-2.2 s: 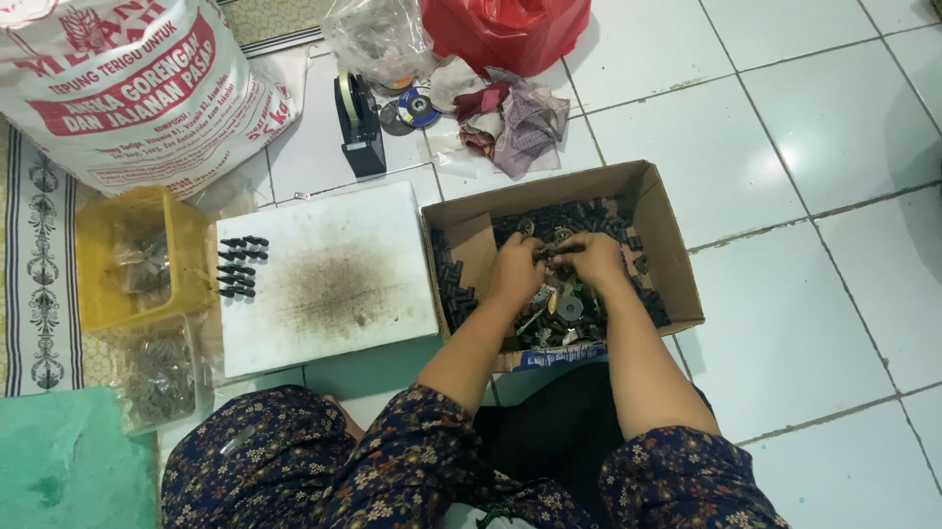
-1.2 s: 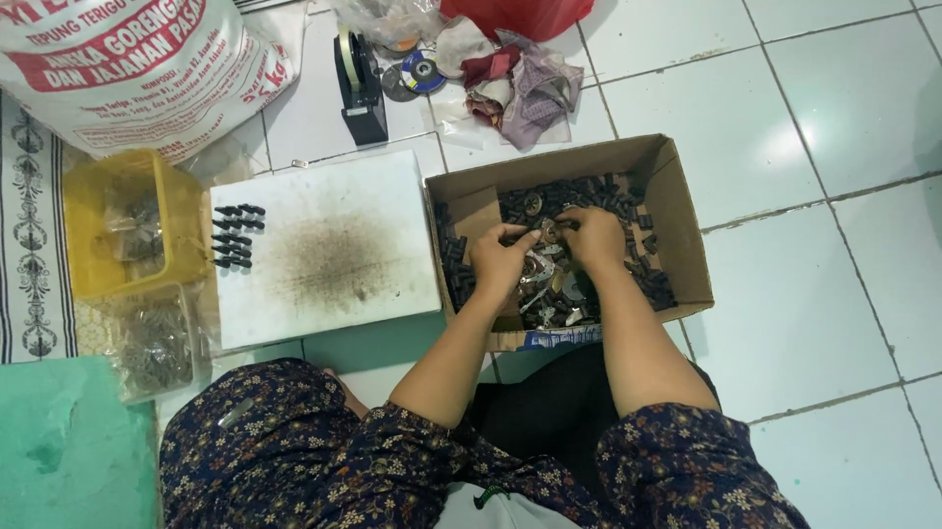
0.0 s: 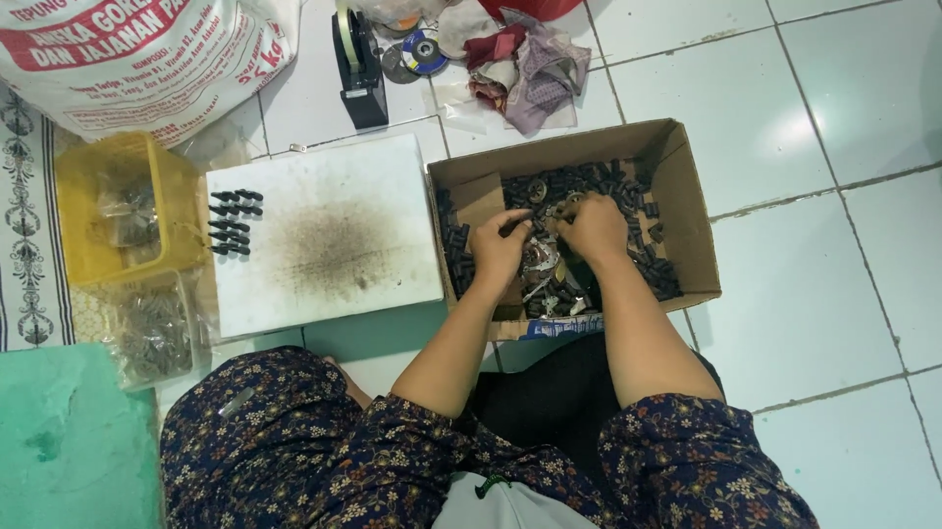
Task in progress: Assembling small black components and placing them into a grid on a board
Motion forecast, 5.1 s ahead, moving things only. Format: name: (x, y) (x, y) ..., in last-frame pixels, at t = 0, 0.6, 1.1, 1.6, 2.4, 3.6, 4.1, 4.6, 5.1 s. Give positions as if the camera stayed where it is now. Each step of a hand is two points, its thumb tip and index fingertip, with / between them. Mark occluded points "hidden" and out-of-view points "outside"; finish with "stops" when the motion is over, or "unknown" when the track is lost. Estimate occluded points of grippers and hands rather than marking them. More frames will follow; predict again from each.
small black component: (556, 219) (548, 214) (554, 222) (471, 267) (401, 295) (404, 289) (382, 285) (309, 262) (261, 237)
left hand: (523, 225)/(525, 216) (527, 226)/(525, 213) (535, 238)/(523, 217) (439, 286)/(432, 267) (425, 289)/(423, 271) (427, 283)/(426, 268) (408, 276)/(407, 263) (331, 264)/(329, 250) (251, 247)/(230, 228)
right hand: (559, 224)/(567, 215) (555, 220)/(556, 214) (559, 225)/(565, 216) (483, 259)/(491, 247) (427, 283)/(434, 264) (429, 273)/(441, 266) (407, 268)/(415, 259) (339, 259)/(353, 239) (300, 233)/(301, 224)

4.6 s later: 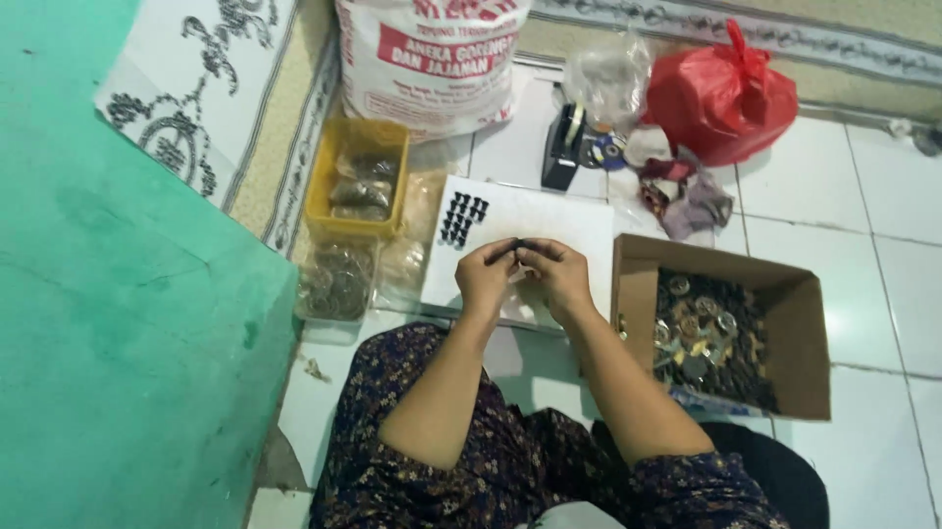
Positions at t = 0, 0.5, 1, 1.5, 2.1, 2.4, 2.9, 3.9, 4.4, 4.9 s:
small black component: (518, 245) (467, 215) (467, 208) (467, 211) stops
left hand: (513, 256)/(512, 244) (447, 218)/(441, 198) (445, 211)/(439, 189) (450, 209)/(446, 188) (576, 266)/(592, 252) (661, 295)/(679, 287) (645, 296)/(653, 284) (645, 281)/(650, 275) (645, 276)/(644, 257) (638, 283)/(637, 267)
right hand: (517, 255)/(525, 245) (477, 224)/(480, 218) (472, 217)/(475, 211) (470, 220)/(477, 213) (681, 306)/(689, 298) (688, 318)/(690, 308) (657, 310)/(657, 305) (657, 297)/(658, 295) (654, 316)/(656, 303) (653, 311)/(650, 301)

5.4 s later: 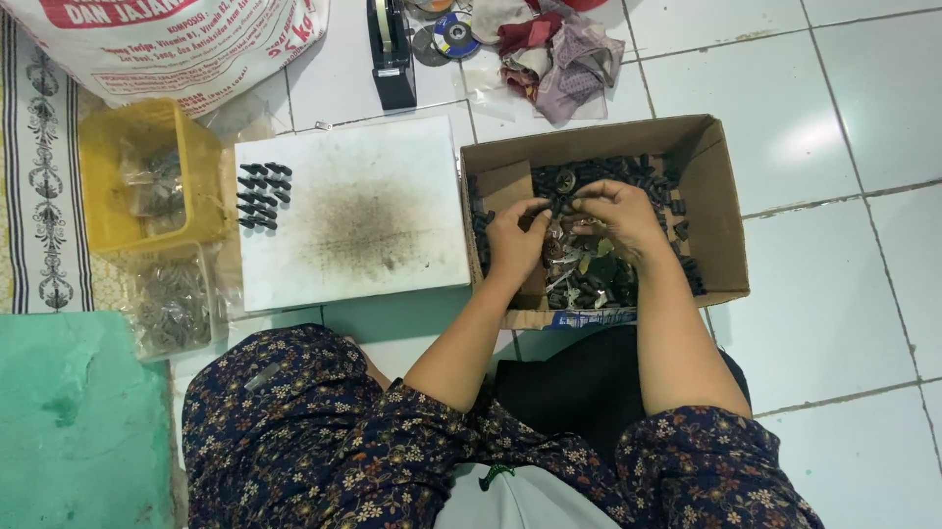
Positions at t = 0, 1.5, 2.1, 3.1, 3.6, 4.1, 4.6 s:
small black component: (567, 204) (414, 254) (416, 262) (426, 264) (408, 259) (325, 235) (322, 232)
left hand: (546, 211)/(545, 202) (421, 263)/(415, 244) (427, 263)/(422, 249) (432, 264)/(425, 251) (417, 261)/(409, 249) (300, 246)/(293, 225) (275, 228)/(265, 211)
right hand: (578, 204)/(578, 198) (430, 254)/(426, 240) (434, 268)/(429, 255) (427, 260)/(438, 251) (413, 258)/(422, 247) (332, 240)/(337, 220) (335, 234)/(335, 224)

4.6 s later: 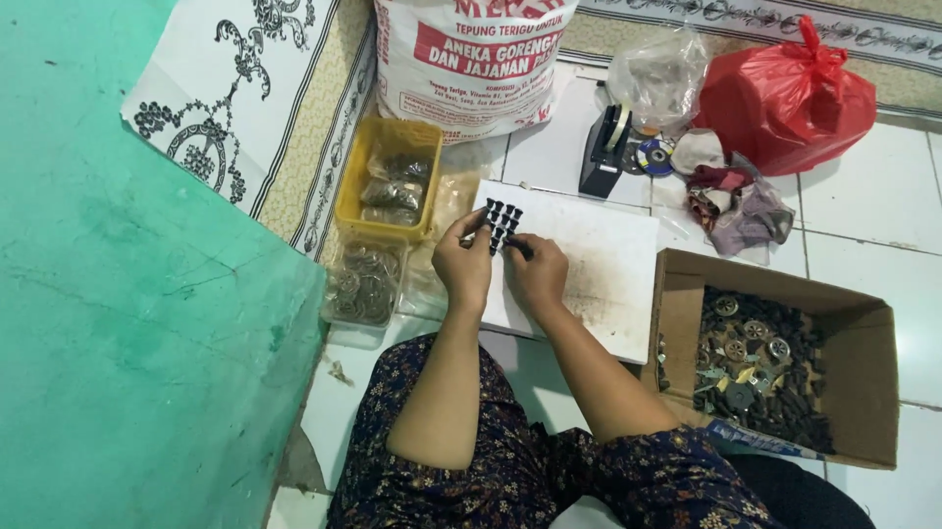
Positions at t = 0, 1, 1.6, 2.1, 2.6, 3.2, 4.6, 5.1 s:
small black component: hidden hidden hidden (706, 318) (702, 315) (693, 314) (698, 340) (688, 340)
left hand: (484, 228)/(481, 211) (518, 235)/(518, 214) (688, 316)/(703, 310) (677, 311)/(679, 308) (675, 305)/(677, 305) (692, 312)/(680, 304) (683, 352)/(678, 335) (676, 346)/(673, 333)
right hand: (511, 249)/(514, 241) (541, 264)/(543, 245) (741, 352)/(750, 347) (707, 327)/(707, 317) (706, 325)/(709, 315) (701, 326)/(696, 317) (712, 339)/(714, 339) (701, 342)/(701, 340)

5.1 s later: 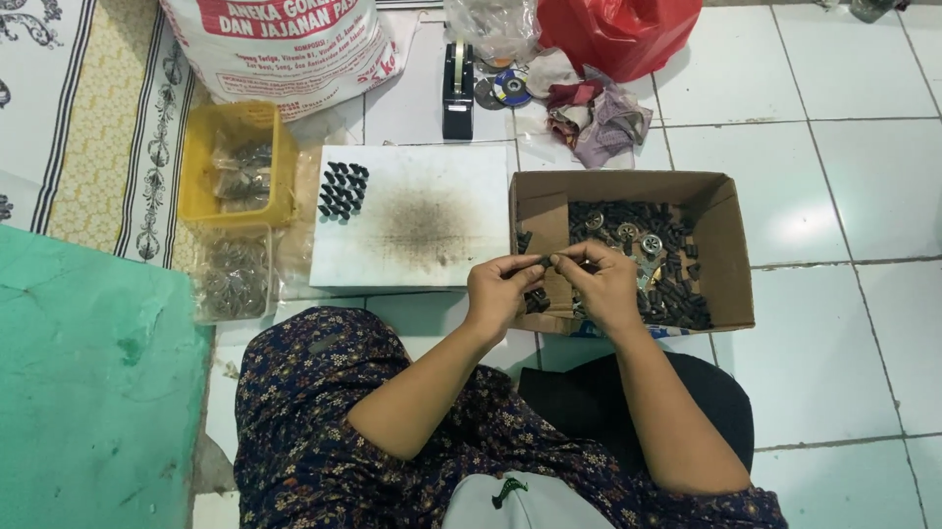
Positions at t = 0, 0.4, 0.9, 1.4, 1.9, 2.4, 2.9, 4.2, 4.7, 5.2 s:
small black component: (549, 262) (517, 270) (509, 281) (484, 255) (369, 209) (349, 216) (347, 214) (350, 223) stops
left hand: (539, 270)/(539, 259) (509, 282)/(507, 270) (501, 289)/(500, 278) (481, 263)/(479, 252) (370, 223)/(367, 205) (333, 208)/(328, 197) (336, 208)/(332, 199) (595, 258)/(597, 249) (586, 243)/(585, 236) (582, 242)/(583, 240)
right hand: (558, 260)/(559, 259) (529, 271)/(527, 264) (514, 280)/(516, 277) (488, 254)/(492, 252) (372, 217)/(380, 206) (364, 220)/(361, 215) (362, 218)/(363, 213) (626, 255)/(627, 247) (614, 252)/(611, 244) (602, 251)/(606, 244)

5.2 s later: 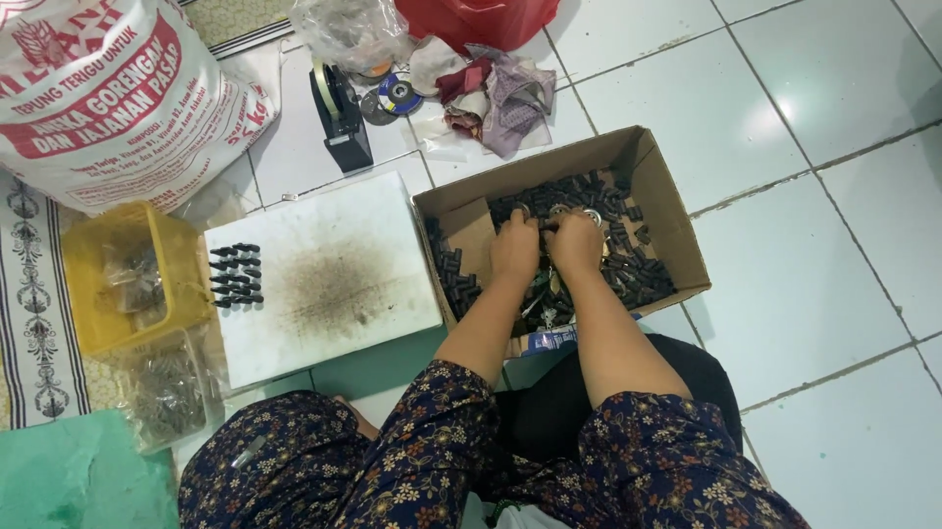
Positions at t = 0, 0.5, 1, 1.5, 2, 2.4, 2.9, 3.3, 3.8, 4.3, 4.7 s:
small black component: (546, 226) (545, 224) (525, 243) (449, 294) (407, 303) (401, 303) (410, 307) (413, 302) (413, 304) (419, 305) (383, 287)
left hand: (526, 234)/(527, 230) (527, 231)/(527, 222) (510, 263)/(504, 249) (441, 313)/(433, 297) (405, 319)/(400, 302) (405, 315)/(400, 300) (408, 318)/(405, 305) (412, 314)/(410, 302) (411, 315)/(409, 303) (416, 317)/(415, 305) (377, 303)/(376, 289)
right hand: (550, 236)/(553, 226) (550, 235)/(555, 224) (531, 240)/(550, 221) (453, 294)/(455, 275) (417, 306)/(416, 293) (412, 308)/(404, 296) (416, 313)/(412, 297) (414, 306)/(418, 291) (412, 307)/(421, 295) (423, 309)/(429, 297) (392, 301)/(398, 279)

